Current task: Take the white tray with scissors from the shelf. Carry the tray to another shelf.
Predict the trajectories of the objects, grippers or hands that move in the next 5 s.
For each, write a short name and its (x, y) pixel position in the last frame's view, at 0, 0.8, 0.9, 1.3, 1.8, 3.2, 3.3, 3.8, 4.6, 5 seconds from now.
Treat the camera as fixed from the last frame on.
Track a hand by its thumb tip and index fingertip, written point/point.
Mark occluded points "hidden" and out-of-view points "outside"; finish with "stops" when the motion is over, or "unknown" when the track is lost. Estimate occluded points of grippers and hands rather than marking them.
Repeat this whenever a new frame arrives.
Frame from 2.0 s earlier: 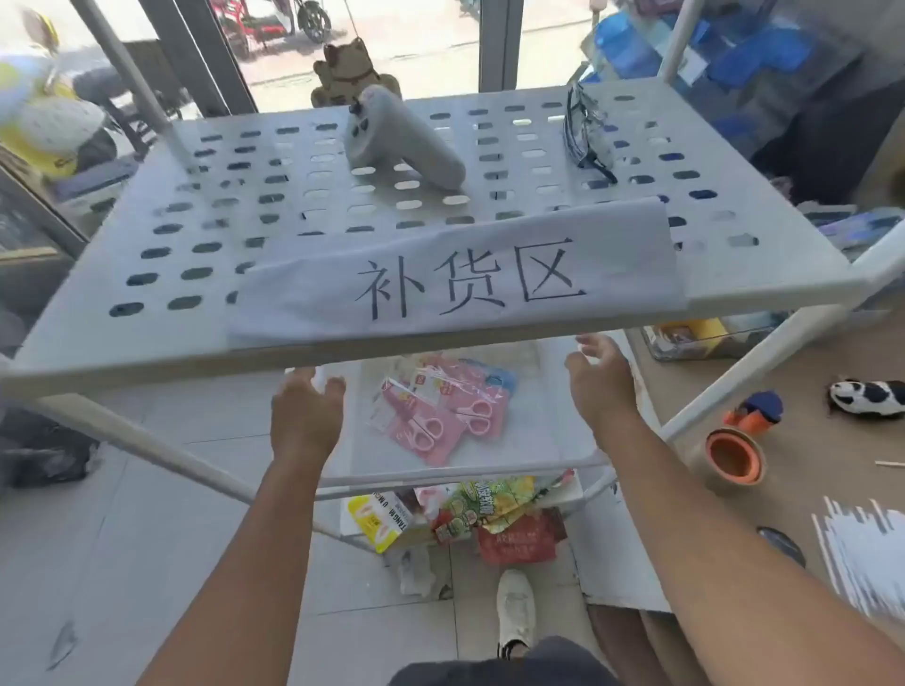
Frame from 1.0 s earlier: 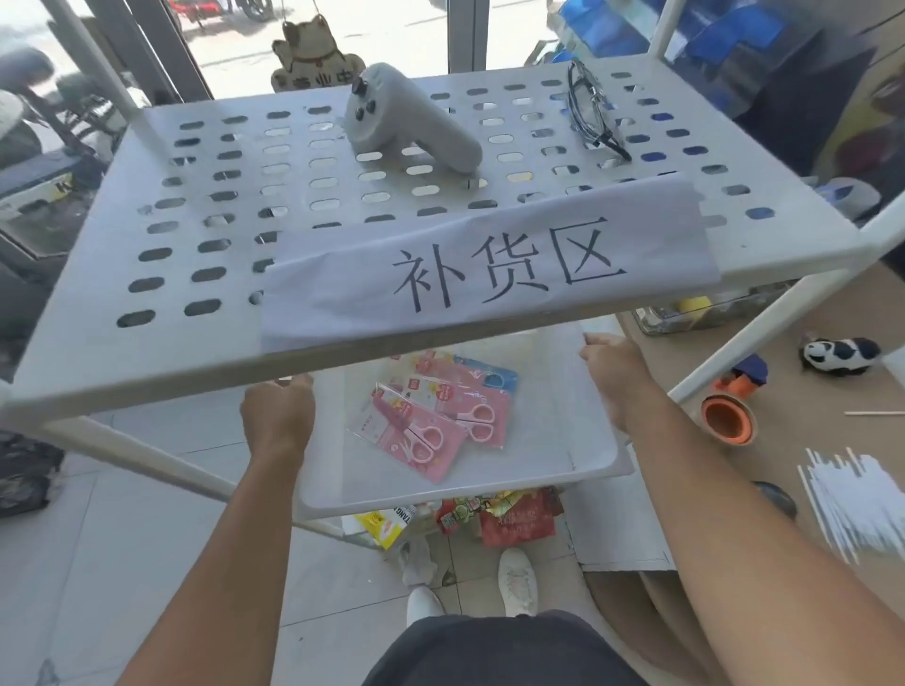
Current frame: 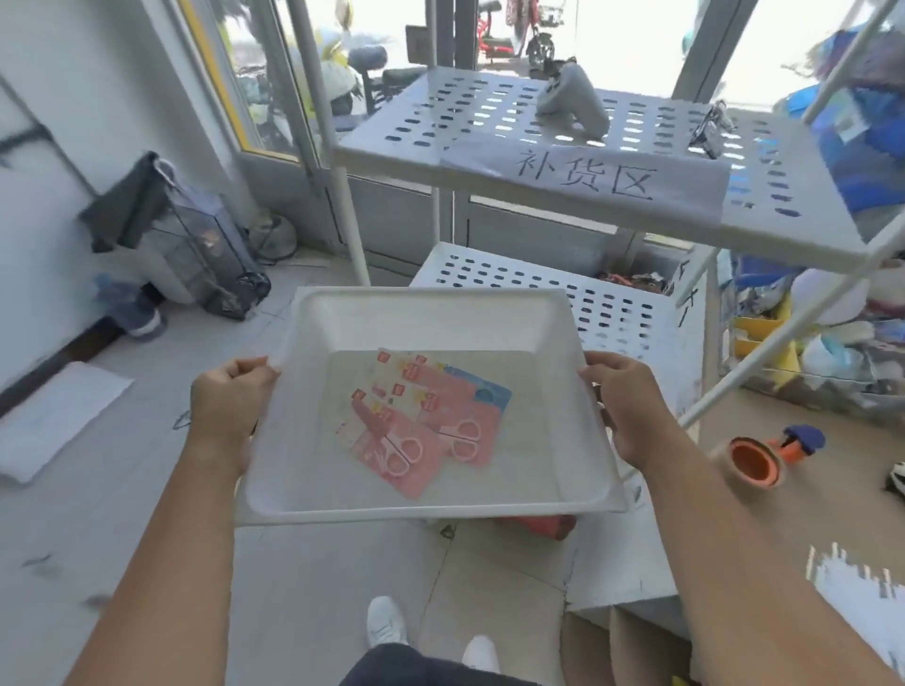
white plastic tray: (431, 406) outside outside outside outside hidden outside outside outside outside
pink scissors package: (392, 443) outside outside outside outside hidden outside outside outside outside
pink scissors package: (450, 427) outside outside outside outside outside outside outside outside outside
pink scissors package: (438, 388) outside outside outside outside outside outside outside outside outside
blue scissors package: (477, 386) outside outside outside outside outside outside outside outside outside
left hand: (281, 361)/(277, 361) outside unknown
right hand: (584, 377)/(564, 363) outside outside outside outside outside outside outside outside outside

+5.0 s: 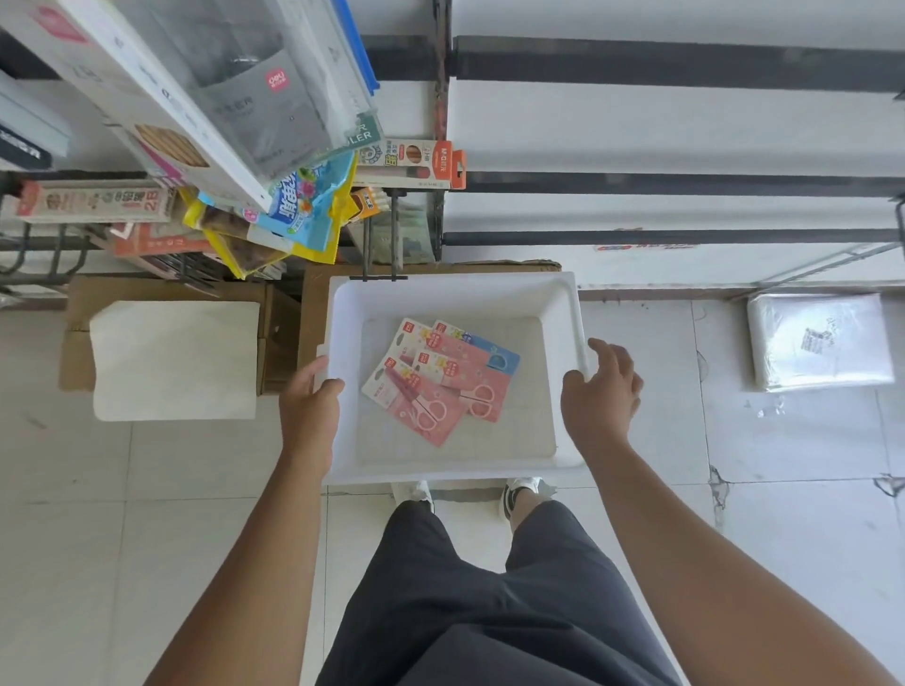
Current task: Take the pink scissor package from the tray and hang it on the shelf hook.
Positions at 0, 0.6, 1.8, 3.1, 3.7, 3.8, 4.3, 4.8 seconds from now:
pink scissors package: (414, 400) (415, 400) (412, 375) hidden hidden hidden hidden hidden
pink scissors package: (464, 385) (452, 377) (464, 363) outside hidden hidden hidden hidden
left hand: (336, 379)/(329, 355) (407, 392)/(390, 403) (422, 355)/(397, 366) unknown
right hand: (579, 380)/(590, 343) (484, 385)/(475, 355) (497, 377)/(478, 362) unknown

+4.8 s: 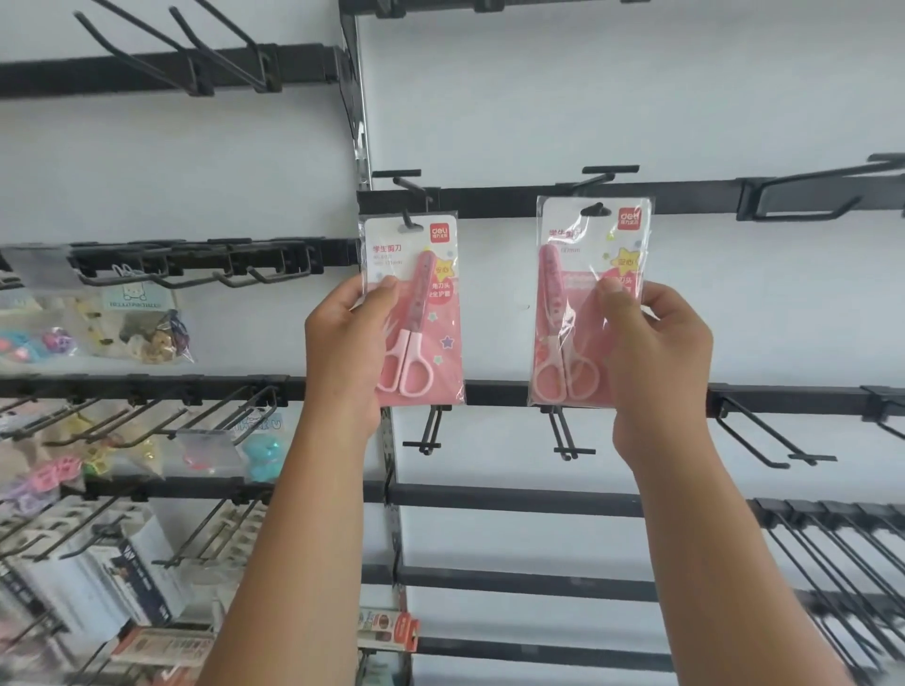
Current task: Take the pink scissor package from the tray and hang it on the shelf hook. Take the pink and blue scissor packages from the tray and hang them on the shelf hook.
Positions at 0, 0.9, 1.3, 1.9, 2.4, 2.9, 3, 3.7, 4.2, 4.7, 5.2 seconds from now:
left hand: (392, 282)/(404, 270) (400, 285)/(408, 290) (395, 331)/(384, 319) (380, 456)/(361, 419) (298, 653)/(294, 619) outside outside outside outside outside outside
right hand: (616, 279)/(603, 299) (603, 285)/(585, 319) (613, 327)/(643, 288) (513, 457)/(524, 399) (381, 650)/(399, 587) outside outside outside outside outside outside

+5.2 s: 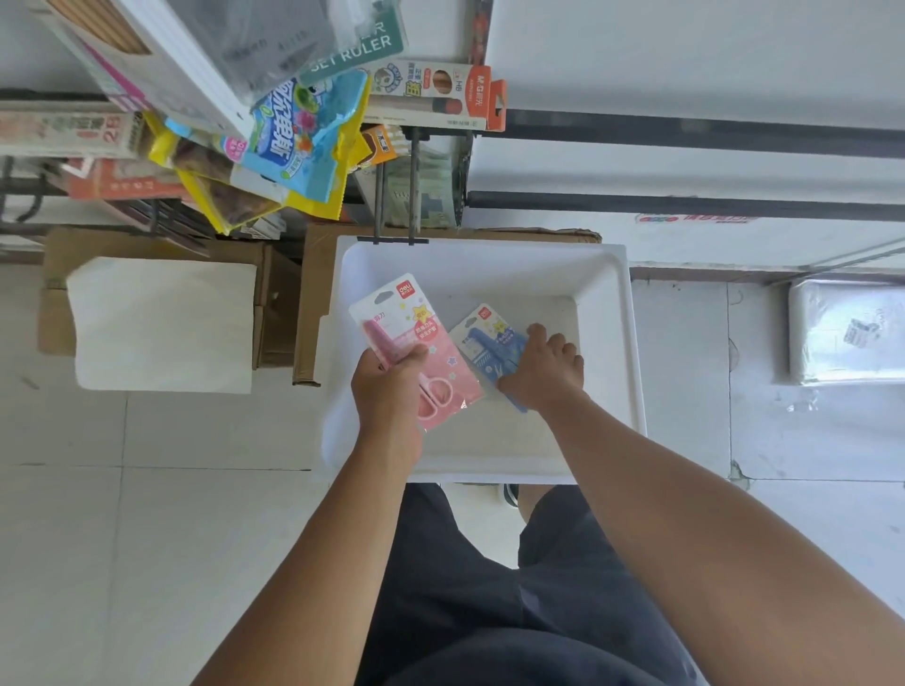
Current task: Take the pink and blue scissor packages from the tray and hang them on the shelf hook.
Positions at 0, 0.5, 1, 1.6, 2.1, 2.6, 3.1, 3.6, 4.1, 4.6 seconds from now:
pink scissors package: (416, 352) (413, 353) (362, 282) hidden hidden hidden hidden hidden hidden hidden
blue scissors package: (493, 354) (523, 336) (611, 197) hidden hidden hidden hidden hidden hidden hidden
left hand: (425, 346)/(406, 337) (425, 340)/(409, 330) (375, 359)/(391, 232) unknown
right hand: (500, 379)/(532, 340) (522, 345)/(528, 334) (596, 245)/(613, 176) unknown

